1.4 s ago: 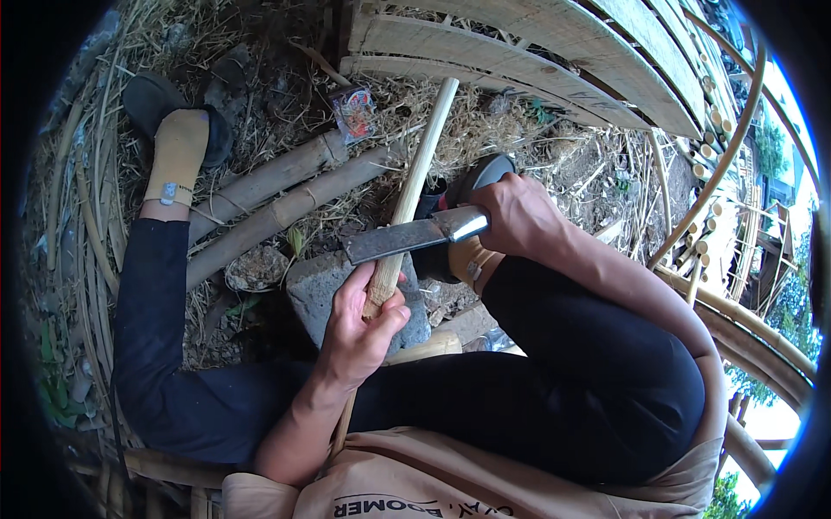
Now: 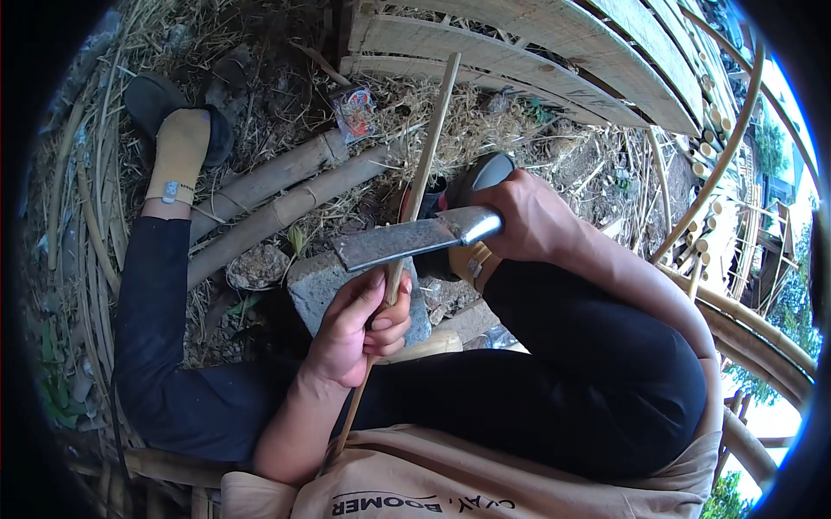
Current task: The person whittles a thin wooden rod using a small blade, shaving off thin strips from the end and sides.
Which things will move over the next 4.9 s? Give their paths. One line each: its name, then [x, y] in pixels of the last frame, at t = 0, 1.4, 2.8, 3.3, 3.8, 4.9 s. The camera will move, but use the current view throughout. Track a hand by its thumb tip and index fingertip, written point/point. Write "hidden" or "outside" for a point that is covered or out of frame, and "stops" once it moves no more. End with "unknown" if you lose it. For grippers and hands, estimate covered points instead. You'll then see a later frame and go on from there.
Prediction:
thin bamboo rod: [393, 272] [399, 251] [416, 263] [417, 263] [476, 333] [421, 262]
broad steel knife with metal handle: [439, 232] [443, 185] [487, 143] [494, 139] [531, 82] [479, 149]
left hand: [380, 271]/[403, 288] [388, 272]/[408, 294] [403, 293]/[420, 318] [405, 291]/[418, 314] [444, 346]/[443, 367] [408, 301]/[419, 328]
right hand: [484, 229]/[478, 216] [488, 194]/[487, 183] [530, 166]/[528, 158] [535, 162]/[534, 155] [560, 126]/[559, 117] [533, 161]/[527, 150]

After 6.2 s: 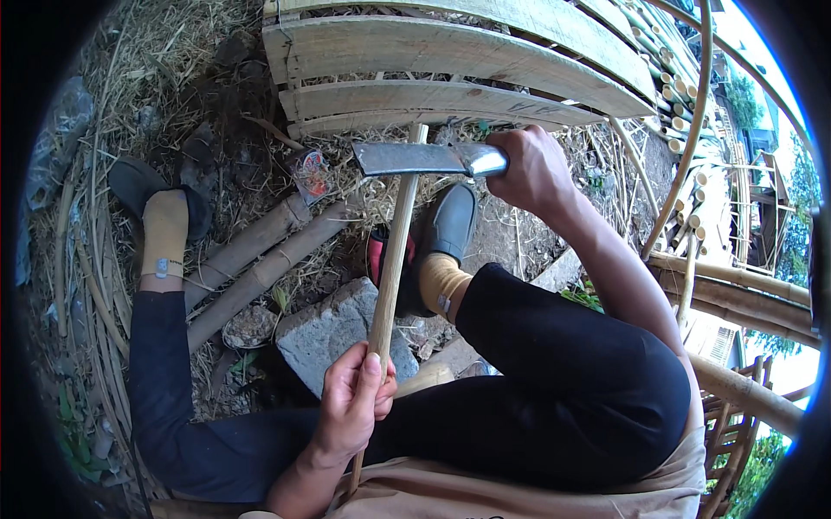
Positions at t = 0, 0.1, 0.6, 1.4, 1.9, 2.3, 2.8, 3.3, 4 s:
thin bamboo rod: [384, 313] [391, 312] [394, 310] [375, 324] [374, 313] [358, 315] [367, 312] [368, 315] [376, 321]
broad steel knife with metal handle: [448, 158] [455, 157] [510, 134] [418, 266] [446, 179] [402, 266] [419, 236] [421, 223] [424, 257]
left hand: [375, 352]/[390, 372] [386, 359]/[399, 376] [378, 353]/[396, 373] [364, 340]/[387, 350] [357, 335]/[383, 347] [349, 326]/[378, 332] [356, 332]/[384, 338] [357, 328]/[383, 332] [365, 335]/[387, 339]
right hand: [499, 170]/[496, 159] [506, 162]/[502, 153] [524, 167]/[520, 156] [451, 233]/[450, 219] [487, 196]/[484, 188] [448, 240]/[440, 228] [453, 212]/[456, 202] [465, 221]/[463, 210] [444, 223]/[452, 213]

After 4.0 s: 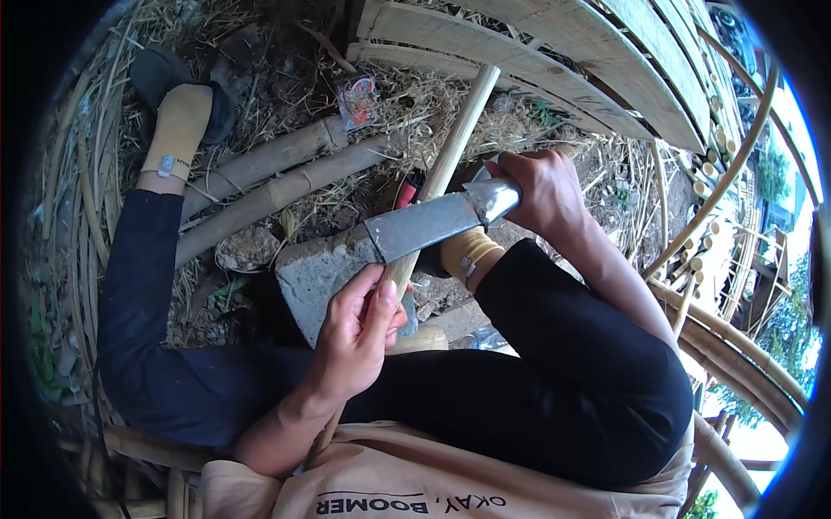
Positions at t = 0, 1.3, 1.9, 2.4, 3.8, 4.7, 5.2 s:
thin bamboo rod: [401, 267] [402, 258] [398, 253] [407, 265] [391, 248] [406, 255] [408, 258]
broad steel knife with metal handle: [457, 213] [457, 206] [453, 181] [500, 102] [461, 139] [466, 153] [502, 104]
left hand: [388, 280]/[407, 289] [386, 269]/[410, 283] [385, 282]/[405, 292] [394, 291]/[412, 299] [373, 285]/[396, 295] [387, 300]/[409, 308] [387, 308]/[408, 316]
right hand: [487, 183]/[497, 176] [501, 200]/[498, 187] [510, 167]/[507, 156] [542, 137]/[538, 131] [537, 154]/[535, 144] [545, 155]/[543, 151] [550, 142]/[547, 132]

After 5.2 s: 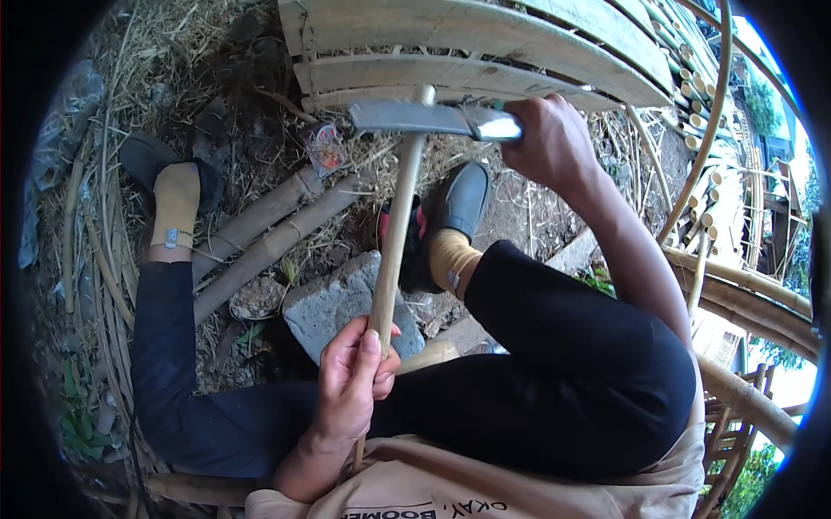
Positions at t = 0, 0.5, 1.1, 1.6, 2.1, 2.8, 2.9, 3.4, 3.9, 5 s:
thin bamboo rod: [387, 284] [396, 287] [408, 283] [390, 287] [393, 286] [397, 284] [397, 285] [400, 284] [443, 305] [412, 286]
broad steel knife with metal handle: [454, 121] [473, 137] [488, 135] [459, 155] [480, 117] [471, 132] [479, 127] [512, 95] [595, 75] [601, 72]
right hand: [508, 146]/[505, 137] [533, 152]/[527, 141] [530, 153]/[523, 145] [515, 155]/[524, 149] [526, 144]/[526, 139] [531, 143]/[533, 140] [524, 152]/[529, 149] [532, 130]/[546, 136] [537, 87]/[522, 116] [550, 120]/[548, 124]

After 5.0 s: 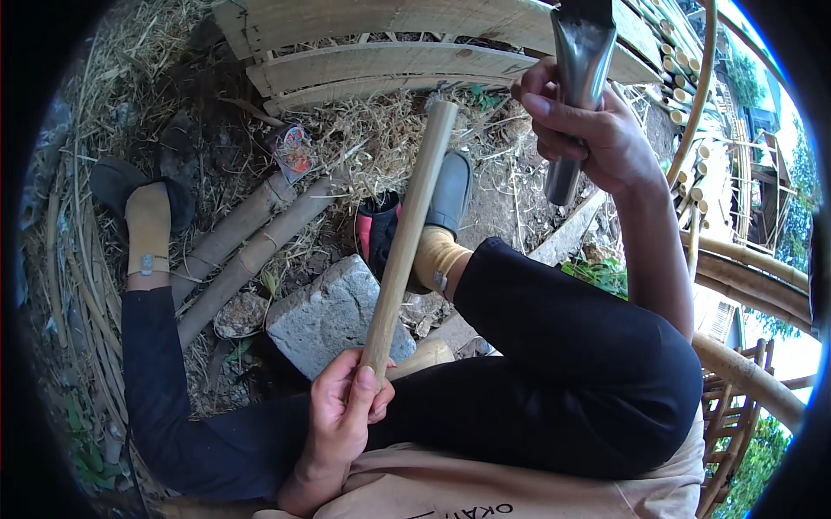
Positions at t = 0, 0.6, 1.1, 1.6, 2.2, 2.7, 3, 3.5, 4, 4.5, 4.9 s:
thin bamboo rod: [391, 296] [313, 290] [356, 299] [453, 334] [363, 296] [403, 310] [387, 295] [337, 290] [327, 282] [325, 288] [322, 287]
broad steel knife with metal handle: [583, 45] [428, 150] [424, 179] [476, 95] [443, 173] [482, 84] [475, 114] [469, 114] [400, 197] [391, 206] [399, 223]
left hand: [370, 365]/[390, 365] [305, 344]/[335, 343] [345, 363]/[368, 370] [404, 392]/[421, 388] [345, 361]/[371, 366] [378, 367]/[395, 368] [361, 369]/[381, 370] [330, 336]/[359, 336] [326, 286]/[351, 281] [326, 287]/[350, 286] [307, 277]/[339, 291]
right hand: [528, 103]/[526, 108] [442, 180]/[475, 173] [476, 169]/[462, 150] [532, 110]/[528, 105] [502, 175]/[503, 165] [520, 134]/[508, 118] [510, 140]/[506, 126] [473, 144]/[491, 137] [424, 212]/[440, 196] [416, 230]/[434, 209] [427, 236]/[439, 213]

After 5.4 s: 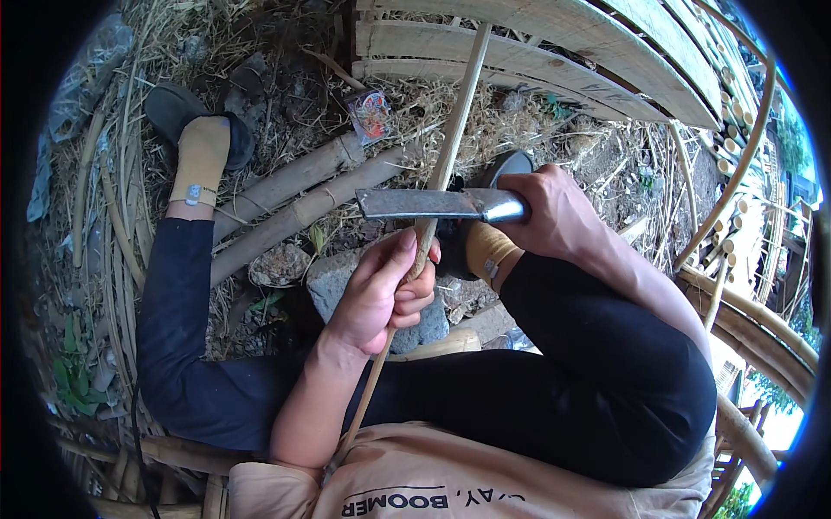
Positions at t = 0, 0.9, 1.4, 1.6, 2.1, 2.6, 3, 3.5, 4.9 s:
thin bamboo rod: [422, 244] [424, 248] [420, 258] [416, 256] [445, 273] [428, 249] [394, 253] [400, 251] [411, 246]
broad steel knife with metal handle: [458, 205] [476, 181] [519, 125] [518, 126] [556, 98] [598, 75] [446, 206] [445, 214] [456, 198]
left hand: [408, 230]/[435, 262] [419, 257]/[432, 283] [413, 269]/[429, 287] [410, 266]/[425, 289] [431, 301]/[437, 320] [400, 301]/[420, 327] [371, 240]/[406, 271] [382, 236]/[412, 262] [411, 241]/[425, 263]
right hand: [502, 217]/[500, 202] [532, 189]/[527, 176] [558, 156]/[559, 146] [554, 157]/[558, 149] [583, 135]/[581, 123] [575, 112]/[589, 127] [493, 208]/[500, 196] [493, 221]/[493, 201] [508, 204]/[505, 195]

